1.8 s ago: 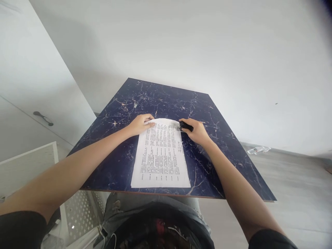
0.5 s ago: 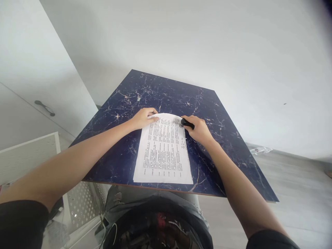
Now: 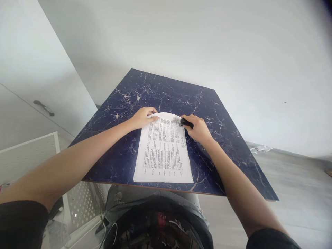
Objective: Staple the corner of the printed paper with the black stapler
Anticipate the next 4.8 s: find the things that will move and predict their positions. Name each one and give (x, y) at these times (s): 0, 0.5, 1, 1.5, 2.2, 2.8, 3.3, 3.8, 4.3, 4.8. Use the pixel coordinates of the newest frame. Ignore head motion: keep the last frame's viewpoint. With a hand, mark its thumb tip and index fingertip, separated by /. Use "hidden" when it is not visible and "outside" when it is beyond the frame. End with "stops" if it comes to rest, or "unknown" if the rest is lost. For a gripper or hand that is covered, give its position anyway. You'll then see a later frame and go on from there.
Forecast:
printed paper sheets: (164, 148) (164, 148) (163, 147) (164, 149) (164, 149) (168, 152) (170, 151) (191, 145) (202, 151) (203, 151)
black stapler with orange button: (187, 123) (186, 123) (183, 123) (188, 123) (196, 122) (181, 118) (160, 131) (183, 128) (197, 132) (197, 132)
silver staple strip: hidden hidden hidden hidden hidden hidden hidden hidden (137, 98) (163, 100)
left hand: (158, 119)/(158, 117) (158, 119)/(158, 117) (158, 119)/(158, 117) (158, 119)/(158, 117) (158, 120)/(159, 120) (151, 135)/(161, 125) (150, 133)/(162, 121) (144, 110)/(146, 111) (139, 106)/(139, 100) (164, 110)/(166, 106)
right hand: (186, 125)/(180, 118) (187, 127)/(180, 117) (188, 128)/(178, 117) (195, 127)/(185, 115) (200, 126)/(196, 119) (182, 123)/(182, 114) (163, 137)/(161, 130) (187, 137)/(186, 133) (207, 144)/(197, 135) (207, 143)/(195, 133)

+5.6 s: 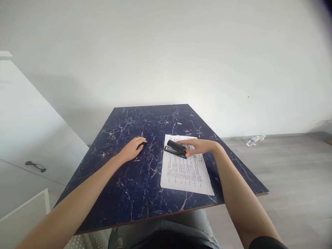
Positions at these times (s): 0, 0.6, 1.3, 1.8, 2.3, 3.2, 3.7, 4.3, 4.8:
printed paper sheets: (185, 165) (185, 164) (152, 167) stops
black stapler with orange button: (176, 149) (177, 148) (146, 154) (146, 154) (146, 154) (146, 154) (155, 144) (158, 142) (152, 150)
silver staple strip: hidden hidden hidden hidden hidden hidden hidden (126, 133) (147, 147)
left hand: (144, 145)/(148, 143) (142, 144)/(146, 144) (133, 139)/(137, 139) (113, 133)/(116, 131) (126, 134)/(130, 135) (125, 130)/(130, 135) (135, 133)/(143, 135) (131, 130)/(134, 130) (149, 149)/(143, 155)
right hand: (187, 156)/(176, 143) (186, 155)/(175, 144) (162, 132)/(160, 129) (142, 129)/(142, 129) (144, 126)/(140, 129) (149, 157)/(149, 150) (163, 149)/(151, 148) (159, 143)/(158, 138) (151, 153)/(152, 142)

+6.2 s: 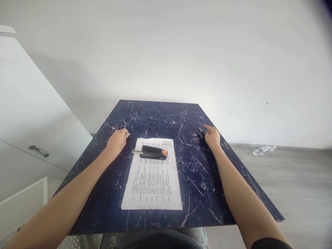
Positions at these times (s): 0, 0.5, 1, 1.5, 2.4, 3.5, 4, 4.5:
printed paper sheets: (153, 173) (153, 173) (153, 173) (153, 173) (153, 173) (153, 173) (197, 171) (213, 170)
black stapler with orange button: (154, 152) (154, 152) (154, 153) (160, 149) (160, 148) (160, 148) (195, 151) (210, 150)
silver staple strip: (127, 134) (135, 134) (134, 139) (142, 148) (144, 148) hidden hidden hidden
left hand: (127, 135)/(129, 135) (138, 134)/(137, 133) (141, 141)/(143, 138) (147, 151)/(148, 150) (148, 153)/(149, 147) (147, 142)/(146, 141) (141, 139)/(140, 139) (141, 139)/(141, 140)
right hand: (208, 132)/(203, 126) (187, 135)/(180, 133) (157, 157)/(150, 147) (163, 152)/(157, 143) (163, 152)/(156, 143) (162, 154)/(159, 137) (198, 158)/(192, 145) (214, 150)/(208, 136)

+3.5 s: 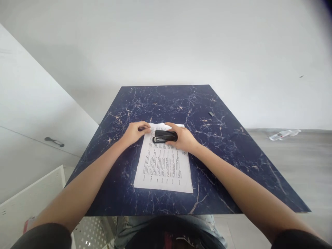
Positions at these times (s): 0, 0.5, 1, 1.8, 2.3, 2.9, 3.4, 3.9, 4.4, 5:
printed paper sheets: (165, 158) (207, 160) (225, 157) (225, 157) (225, 157) (225, 157) (225, 157) (225, 157) (225, 157) (181, 170)
black stapler with orange button: (165, 136) (204, 138) (222, 136) (223, 137) (223, 137) (223, 137) (223, 137) (223, 137) (223, 137) (180, 145)
left hand: (151, 131)/(150, 129) (145, 127)/(144, 127) (144, 127)/(145, 128) (142, 127)/(138, 121) (141, 126)/(139, 121) (135, 124)/(124, 131) (144, 130)/(143, 139) (138, 122)/(138, 129) (88, 114)/(89, 118) (59, 121)/(71, 132)
right hand: (167, 142)/(164, 125) (208, 146)/(202, 132) (228, 137)/(221, 120) (155, 134)/(156, 138) (153, 139)/(159, 144) (156, 143)/(169, 139) (153, 155)/(166, 145) (154, 159)/(168, 151) (231, 147)/(222, 130) (181, 149)/(187, 149)

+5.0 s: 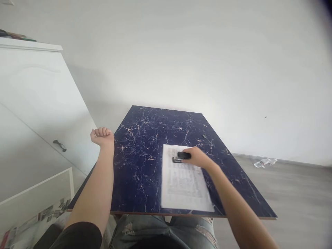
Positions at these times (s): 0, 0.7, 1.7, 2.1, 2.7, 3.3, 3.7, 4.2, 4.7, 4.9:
printed paper sheets: (183, 177) (139, 172) stops
black stapler with orange button: (182, 157) (145, 152) stops
short silver staple strip: (204, 136) (184, 133) (137, 129) (140, 132) stops
left hand: (93, 126)/(97, 136) (118, 127)/(114, 133) (119, 127)/(115, 134) stops
right hand: (183, 160)/(188, 160) (183, 135)/(182, 133) (138, 132)/(136, 129) (167, 134)/(166, 135) unknown

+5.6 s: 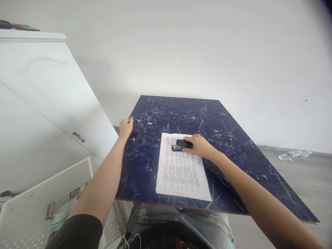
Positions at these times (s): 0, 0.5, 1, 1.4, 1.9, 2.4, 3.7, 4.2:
black stapler with orange button: (183, 145) (183, 146) (213, 134) (209, 137) (206, 138) (207, 139) (198, 139) (198, 139)
left hand: (131, 118)/(128, 126) (175, 139)/(177, 136) (174, 138)/(176, 133) (174, 136)/(179, 134) (172, 132)/(175, 131) stops
right hand: (183, 148)/(186, 146) (183, 149)/(181, 143) (210, 136)/(211, 132) (207, 139)/(206, 136) (205, 141)/(202, 136) (204, 137)/(201, 136) (198, 130)/(196, 138) (197, 131)/(196, 138)

